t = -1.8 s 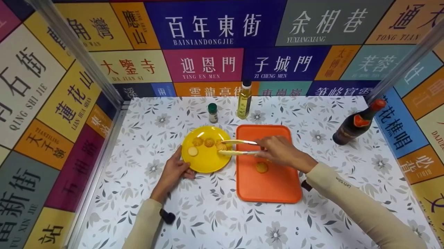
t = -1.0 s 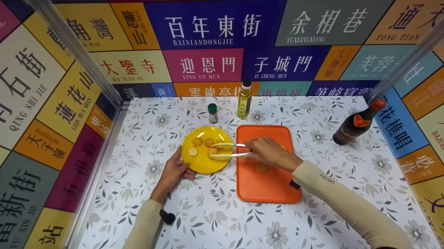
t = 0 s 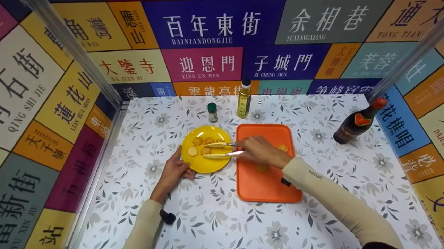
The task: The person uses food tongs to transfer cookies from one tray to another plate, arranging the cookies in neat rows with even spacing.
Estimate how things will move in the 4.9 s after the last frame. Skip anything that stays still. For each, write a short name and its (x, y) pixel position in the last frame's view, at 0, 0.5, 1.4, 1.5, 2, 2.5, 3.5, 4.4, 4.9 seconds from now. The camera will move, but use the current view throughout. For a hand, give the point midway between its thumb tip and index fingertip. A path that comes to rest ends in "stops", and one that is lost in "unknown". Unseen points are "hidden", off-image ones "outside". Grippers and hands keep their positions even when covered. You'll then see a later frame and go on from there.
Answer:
metal tongs with yellow tips: (231, 149) (229, 149) (230, 149) (230, 148) (241, 144) (254, 141) (280, 135) (295, 139) (299, 147)
right hand: (239, 150) (237, 149) (239, 147) (240, 146) (252, 144) (267, 141) (293, 139) (309, 144) (313, 152)

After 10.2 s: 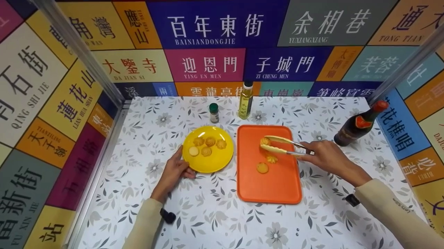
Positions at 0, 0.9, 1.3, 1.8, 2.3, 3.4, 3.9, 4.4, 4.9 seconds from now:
metal tongs with yellow tips: (288, 147) (275, 148) (269, 149) (263, 149) (256, 150) (247, 152) (244, 151) stops
round ridged butter cookie: (265, 142) (252, 144) (245, 146) (239, 148) (233, 149) (223, 152) (221, 152) stops
right hand: (302, 149) (289, 149) (282, 150) (276, 150) (269, 151) (260, 153) (256, 152) (255, 149) (252, 149)

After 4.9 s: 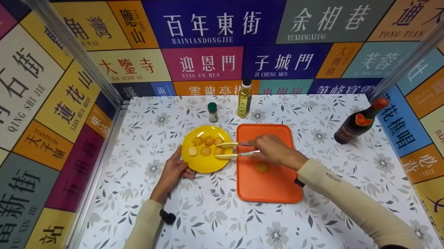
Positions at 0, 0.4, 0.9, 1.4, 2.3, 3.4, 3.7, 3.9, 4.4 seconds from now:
metal tongs with yellow tips: (241, 149) (241, 149) (243, 146) (253, 143) (273, 141) (287, 150) (290, 155) (290, 157) (291, 161)
right hand: (251, 148) (250, 148) (257, 147) (264, 144) (288, 147) (302, 154) (303, 159) (304, 161) (305, 165)

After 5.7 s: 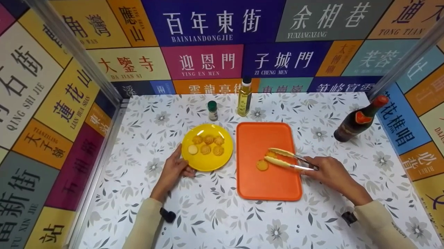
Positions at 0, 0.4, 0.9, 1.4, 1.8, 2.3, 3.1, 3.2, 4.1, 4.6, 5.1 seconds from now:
metal tongs with yellow tips: (291, 160) (292, 160) (290, 157) (287, 153) (283, 151) (278, 150) (267, 151) (265, 150) (253, 150) (246, 151) (239, 152)
flower-shaped butter cookie: (271, 155) (272, 154) (270, 151) (267, 148) (263, 146) (257, 146) (246, 147) (244, 147) (232, 148) (225, 149) (219, 152)
right hand: (305, 163) (305, 162) (304, 160) (301, 155) (298, 153) (292, 153) (281, 153) (279, 153) (265, 151) (259, 150) (251, 152)

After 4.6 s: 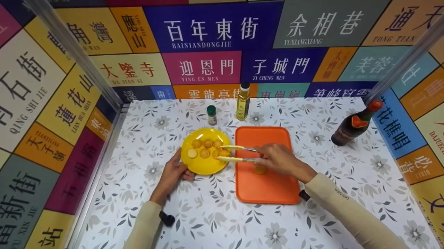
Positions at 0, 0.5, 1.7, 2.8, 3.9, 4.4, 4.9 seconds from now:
metal tongs with yellow tips: (244, 154) (238, 155) (225, 159) (219, 161) (215, 159) (217, 157) (224, 155)
flower-shaped butter cookie: (224, 153) (218, 155) (204, 160) (198, 161) stops
right hand: (257, 154) (249, 155) (234, 157) (230, 161) (226, 159) (229, 159) (237, 154)

